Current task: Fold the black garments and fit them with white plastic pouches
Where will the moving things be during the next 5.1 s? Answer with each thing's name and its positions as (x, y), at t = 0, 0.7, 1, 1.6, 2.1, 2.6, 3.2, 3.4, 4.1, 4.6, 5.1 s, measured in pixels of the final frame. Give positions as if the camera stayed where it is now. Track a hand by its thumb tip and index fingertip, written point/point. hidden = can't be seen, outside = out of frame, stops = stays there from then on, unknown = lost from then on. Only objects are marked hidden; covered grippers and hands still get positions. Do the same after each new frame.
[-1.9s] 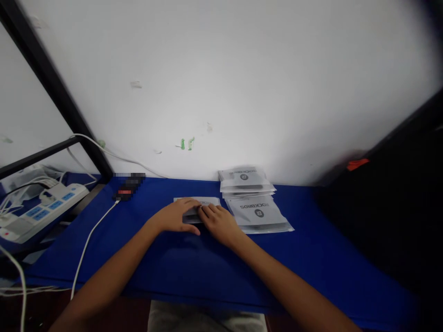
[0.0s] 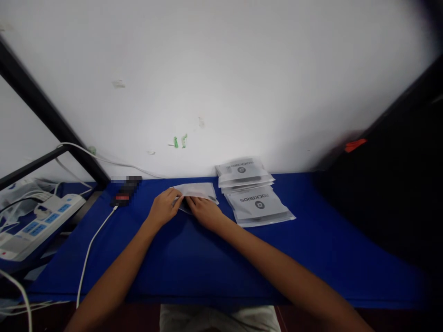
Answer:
white plastic pouch: (260, 206) (260, 206) (260, 206) (260, 206) (260, 206) (260, 206) (260, 206) (260, 206) (257, 205) (238, 213) (215, 226)
black garment: hidden (207, 233) (211, 233) (203, 226) (203, 226) (196, 223) (195, 222) (195, 222) (218, 267) stops
left hand: (182, 196)/(182, 198) (188, 197)/(189, 189) (212, 211)/(209, 189) (182, 209)/(188, 201) (187, 225)/(190, 209) (161, 216)/(167, 203) (172, 207)/(172, 203) (169, 222)/(169, 221) (182, 259)/(183, 224) (203, 263)/(201, 224) (189, 241)/(198, 242)
right hand: (193, 207)/(184, 199) (223, 226)/(205, 216) (226, 222)/(210, 211) (216, 227)/(207, 219) (221, 237)/(213, 231) (229, 228)/(226, 228) (217, 206)/(215, 199) (218, 225)/(217, 222) (268, 223)/(246, 205) (230, 224)/(219, 213) (249, 243)/(239, 234)

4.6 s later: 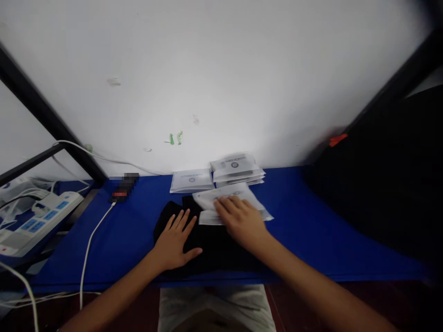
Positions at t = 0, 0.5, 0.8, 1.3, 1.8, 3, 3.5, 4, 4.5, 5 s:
white plastic pouch: (230, 203) (210, 216) (206, 210) (201, 212) (205, 218) (195, 182) (190, 179) stops
black garment: hidden hidden hidden hidden hidden (219, 254) (221, 235) (214, 230) (203, 219) (213, 223)
left hand: (200, 251)/(197, 216) (186, 230)/(194, 231) (211, 224)/(215, 213) (194, 223)/(200, 225) (200, 241)/(201, 214) (174, 189)/(185, 178) (207, 200)/(203, 182) (195, 228)/(199, 201) (152, 209)/(157, 205) (189, 226)/(194, 221)
right hand: (223, 214)/(213, 204) (241, 231)/(232, 223) (234, 221)/(232, 219) (238, 223)/(226, 222) (242, 234)/(228, 232) (218, 263)/(202, 258) (225, 244)/(210, 237) (241, 233)/(224, 232) (263, 219)/(240, 212) (251, 221)/(242, 214)

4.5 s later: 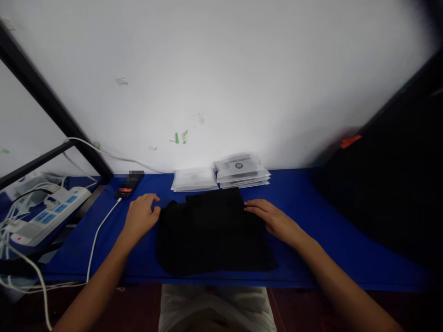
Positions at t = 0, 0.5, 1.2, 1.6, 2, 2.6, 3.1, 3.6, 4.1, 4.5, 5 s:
white plastic pouch: (239, 166) (239, 166) (239, 166) (239, 166) (239, 166) (239, 166) (239, 166) (231, 167) (203, 207) (202, 210) (210, 208)
black garment: (206, 218) (216, 221) (209, 211) (203, 213) (206, 229) (209, 233) (212, 237) stops
left hand: (157, 206)/(161, 202) (192, 224)/(197, 219) (184, 219)/(183, 204) (174, 197)/(173, 190) (182, 222)/(181, 221) (199, 252)/(190, 218) (209, 243)/(199, 209) (211, 240)/(196, 205) (195, 217)/(200, 214) (204, 221)/(208, 224) (196, 222)/(196, 223)
right hand: (268, 220)/(244, 212) (255, 222)/(246, 214) (227, 205)/(225, 200) (225, 219)/(225, 212) (234, 218)/(236, 218) (217, 251)/(220, 219) (237, 203)/(231, 189) (239, 176)/(237, 174) (232, 220)/(223, 219) (236, 221)/(230, 223) (247, 216)/(236, 213)

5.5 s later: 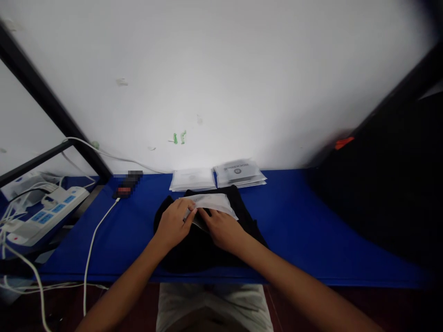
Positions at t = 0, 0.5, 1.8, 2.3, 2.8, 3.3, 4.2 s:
white plastic pouch: (210, 206) (207, 205) (194, 179) stops
black garment: hidden (206, 233) (206, 222) (211, 218) (205, 216) (213, 215) (212, 223)
left hand: (194, 209)/(194, 210) (180, 224)/(202, 208) (184, 220)/(187, 211) (194, 222)/(196, 210) (176, 206)/(178, 199) (189, 210)/(190, 209) (179, 221)/(178, 220)
right hand: (213, 223)/(197, 207) (217, 245)/(206, 243) (243, 221)/(226, 222) (253, 213)/(235, 211) (233, 225)/(225, 211) (236, 200)/(231, 199) (248, 211)/(242, 212)

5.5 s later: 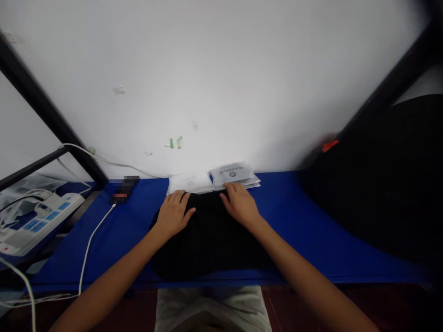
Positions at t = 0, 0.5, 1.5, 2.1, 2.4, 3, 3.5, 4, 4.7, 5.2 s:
white plastic pouch: (233, 173) (233, 173) (202, 203) (189, 211) (193, 209) (201, 212) (200, 205) (205, 210) (191, 182) (191, 182)
black garment: (208, 231) (206, 232) (206, 242) (206, 242) (206, 242) (206, 242) (206, 242) hidden hidden hidden
black garment: hidden hidden hidden hidden hidden hidden hidden (211, 250) (215, 231) (207, 226)
left hand: (193, 206)/(190, 193) (197, 227)/(193, 204) (191, 217)/(200, 215) (214, 227)/(218, 228) (191, 223)/(199, 223) (192, 230)/(187, 227) (195, 212)/(197, 213) (177, 216)/(197, 199) (219, 251)/(222, 211) (185, 238)/(187, 207)
right hand: (222, 194)/(222, 185) (217, 205)/(218, 195) (211, 212)/(203, 204) (220, 224)/(215, 227) (226, 219)/(218, 222) (235, 220)/(228, 222) (208, 228)/(196, 212) (215, 258)/(205, 255) (226, 235)/(212, 232) (246, 225)/(228, 224)

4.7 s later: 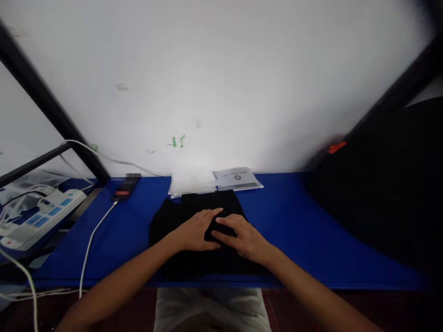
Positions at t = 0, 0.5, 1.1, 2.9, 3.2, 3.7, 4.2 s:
black garment: (217, 233) (208, 227) (205, 224) (206, 234) (202, 235) (205, 234) (213, 229)
left hand: (220, 253)/(224, 212) (186, 239)/(188, 208) (177, 221)/(185, 209) (173, 240)/(175, 243) (188, 246)/(182, 213) (193, 252)/(189, 218) (216, 237)/(213, 204)
right hand: (228, 238)/(213, 234) (248, 227)/(230, 226) (241, 229)/(230, 214) (246, 254)/(244, 254) (215, 240)/(215, 220) (214, 247)/(217, 219) (226, 217)/(223, 206)

